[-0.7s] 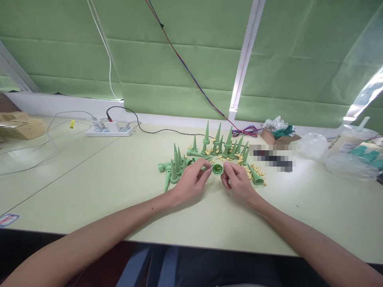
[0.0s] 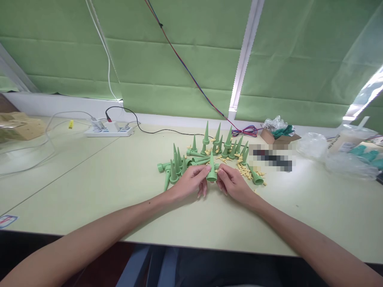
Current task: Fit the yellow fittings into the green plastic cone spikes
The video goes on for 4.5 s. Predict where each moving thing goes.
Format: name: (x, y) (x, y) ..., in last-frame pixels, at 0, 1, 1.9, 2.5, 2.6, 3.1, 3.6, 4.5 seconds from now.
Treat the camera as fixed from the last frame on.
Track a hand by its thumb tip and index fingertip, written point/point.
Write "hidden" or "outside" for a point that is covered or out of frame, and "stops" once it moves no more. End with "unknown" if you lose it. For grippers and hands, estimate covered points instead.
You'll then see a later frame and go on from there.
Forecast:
left hand: (215, 167)/(212, 181) (213, 175)/(209, 185) (216, 170)/(209, 179) (216, 170)/(211, 180) (216, 170)/(211, 180) (216, 172)/(211, 181) (216, 169)/(217, 174) (217, 171)/(215, 183)
right hand: (218, 169)/(222, 182) (217, 167)/(227, 189) (215, 169)/(222, 187) (215, 171)/(223, 186) (215, 172)/(223, 185) (215, 176)/(225, 184) (212, 175)/(223, 183) (209, 182)/(220, 187)

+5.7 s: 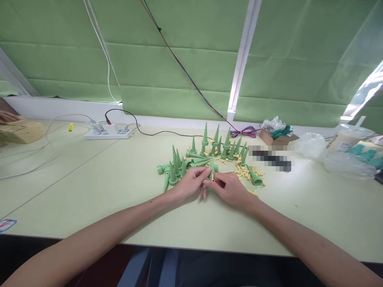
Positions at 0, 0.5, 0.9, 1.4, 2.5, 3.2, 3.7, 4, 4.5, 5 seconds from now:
green plastic cone spike: (212, 169) (213, 168) (213, 168) (213, 169) (209, 173) (206, 195) (208, 194) (209, 188) (208, 184) (207, 188)
small yellow fitting: (213, 178) (213, 179) (213, 180) (214, 179) (213, 175) (214, 193) (216, 194) (215, 192) (213, 184) (214, 187)
left hand: (215, 169)/(210, 184) (217, 172)/(214, 183) (217, 173)/(213, 184) (216, 170)/(211, 183) (215, 170)/(212, 172) (211, 183)/(212, 178) (216, 183)/(210, 188) (220, 196)/(214, 190) (218, 186)/(213, 184) (207, 173)/(209, 175)
right hand: (207, 181)/(223, 189) (207, 182)/(219, 192) (207, 182)/(220, 192) (207, 182)/(223, 189) (209, 177)/(223, 185) (218, 168)/(224, 182) (216, 169)/(225, 181) (220, 164)/(226, 175) (223, 161)/(227, 170) (227, 164)/(223, 159)

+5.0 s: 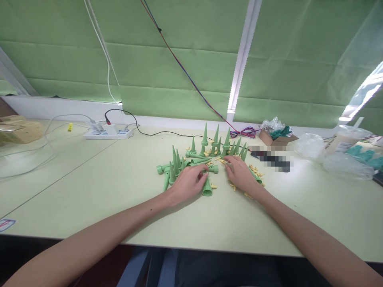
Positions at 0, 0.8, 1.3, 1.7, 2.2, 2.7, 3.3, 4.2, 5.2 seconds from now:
left hand: (207, 174)/(209, 175) (206, 175)/(209, 174) (207, 174)/(210, 174) (206, 174)/(209, 174) (207, 174)/(209, 175) (210, 176)/(211, 176) (212, 176)/(212, 179) (207, 172)/(209, 178) (215, 183)/(207, 188)
right hand: (227, 164)/(223, 160) (224, 167)/(220, 163) (224, 168)/(220, 168) (225, 169)/(220, 169) (225, 169)/(221, 171) (220, 164)/(217, 166) (215, 171)/(214, 174) (214, 171)/(213, 174) (216, 169)/(216, 174)

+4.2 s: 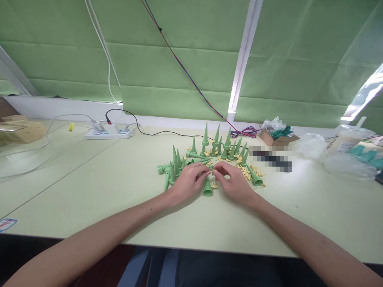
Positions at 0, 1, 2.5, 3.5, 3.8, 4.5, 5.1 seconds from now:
green plastic cone spike: (208, 188) (208, 188) (208, 187) (206, 171) stops
small yellow fitting: (214, 187) (215, 190) (214, 187) (213, 170) stops
left hand: (208, 172)/(210, 178) (216, 183)/(208, 188) (219, 191)/(211, 191) (213, 177)/(211, 167) (211, 174)/(209, 163) (210, 176)/(211, 165) (211, 177)/(213, 166)
right hand: (214, 171)/(214, 174) (217, 169)/(217, 174) (216, 170)/(217, 175) (219, 166)/(218, 170) (220, 166)/(219, 170) (218, 167)/(217, 171) (215, 171)/(213, 174)

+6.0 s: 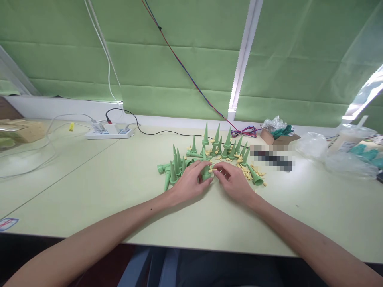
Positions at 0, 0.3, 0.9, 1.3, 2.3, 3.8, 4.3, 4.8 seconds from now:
left hand: (212, 178)/(213, 166) (212, 178)/(213, 167) (211, 177)/(213, 166) (211, 179)/(213, 167) (211, 178)/(213, 168) (213, 179)/(215, 170) (211, 177)/(213, 166) (210, 173)/(212, 158)
right hand: (216, 170)/(213, 173) (215, 170)/(214, 173) (215, 171)/(212, 172) (215, 171)/(213, 175) (215, 172)/(214, 176) (216, 169)/(222, 180) (214, 171)/(213, 171) (215, 170)/(215, 173)

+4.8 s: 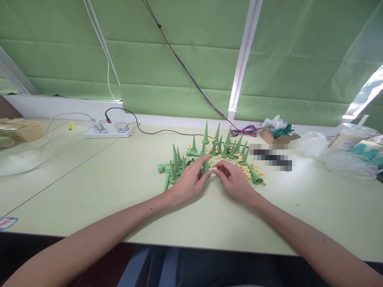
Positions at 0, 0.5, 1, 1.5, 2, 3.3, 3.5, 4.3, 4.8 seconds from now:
left hand: (210, 172)/(212, 157) (210, 169)/(211, 164) (209, 170)/(214, 170) (208, 172)/(215, 171) (210, 172)/(214, 172) (210, 174)/(215, 174) stops
right hand: (215, 169)/(215, 172) (215, 169)/(215, 172) (216, 169)/(215, 170) (216, 169)/(215, 171) (215, 169)/(216, 173) (216, 168)/(222, 180) (215, 168)/(222, 180) (216, 168)/(215, 173) (217, 168)/(217, 175)

